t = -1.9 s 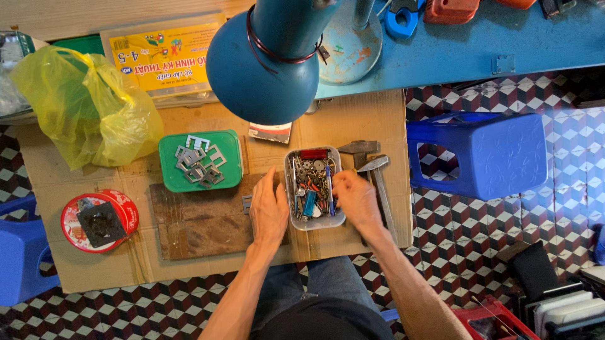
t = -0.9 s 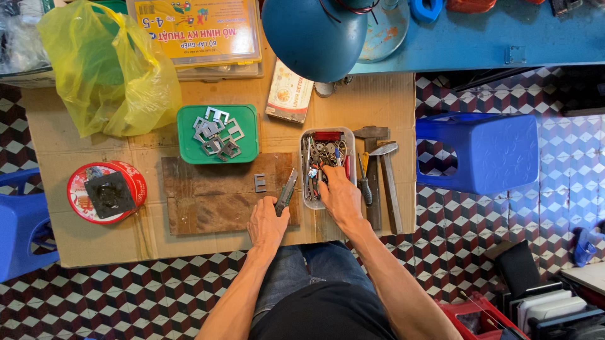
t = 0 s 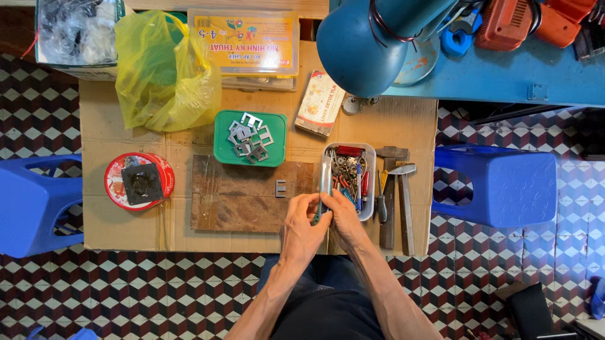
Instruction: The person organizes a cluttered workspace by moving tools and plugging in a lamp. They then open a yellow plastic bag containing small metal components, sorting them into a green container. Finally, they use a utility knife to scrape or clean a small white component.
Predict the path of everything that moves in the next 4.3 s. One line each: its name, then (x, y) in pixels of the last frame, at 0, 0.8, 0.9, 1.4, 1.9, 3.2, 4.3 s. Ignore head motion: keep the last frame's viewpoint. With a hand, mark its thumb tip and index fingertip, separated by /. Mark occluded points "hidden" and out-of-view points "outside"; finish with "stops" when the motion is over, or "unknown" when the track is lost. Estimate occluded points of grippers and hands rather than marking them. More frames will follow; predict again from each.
green-handled utility knife: (323, 189) (343, 199) (341, 205) (348, 198) hidden (361, 207) (361, 207)
small E-shaped metal lamination stack: (281, 189) (285, 186) (285, 187) (291, 185) (332, 142) (342, 125) (338, 129)
left hand: (327, 212)/(317, 196) (285, 189)/(269, 182) (288, 189)/(271, 184) (292, 188)/(283, 179) (329, 159)/(332, 133) (345, 139)/(347, 117) (340, 141)/(341, 119)
right hand: (323, 193)/(319, 193) (350, 211)/(341, 218) (349, 217)/(341, 222) (345, 217)/(359, 205) (335, 161)/(338, 149) (355, 140)/(355, 129) (349, 145)/(349, 134)

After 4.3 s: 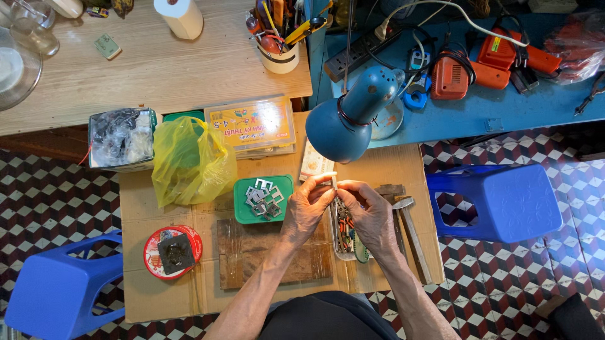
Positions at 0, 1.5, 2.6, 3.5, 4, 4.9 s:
green-handled utility knife: (359, 243) (359, 243) (359, 243) (359, 243) (362, 244) (353, 217)
small E-shaped metal lamination stack: (333, 181) (329, 182) (331, 181) (323, 192) (330, 206) (337, 176)
left hand: (334, 192)/(332, 175) (331, 193)/(330, 177) (331, 193)/(330, 176) (315, 192)/(320, 181) (326, 205)/(324, 196) (339, 186)/(337, 172)
right hand: (341, 195)/(340, 186) (338, 192)/(338, 185) (342, 191)/(339, 185) (376, 193)/(374, 191) (359, 232)/(366, 222) (351, 198)/(346, 179)

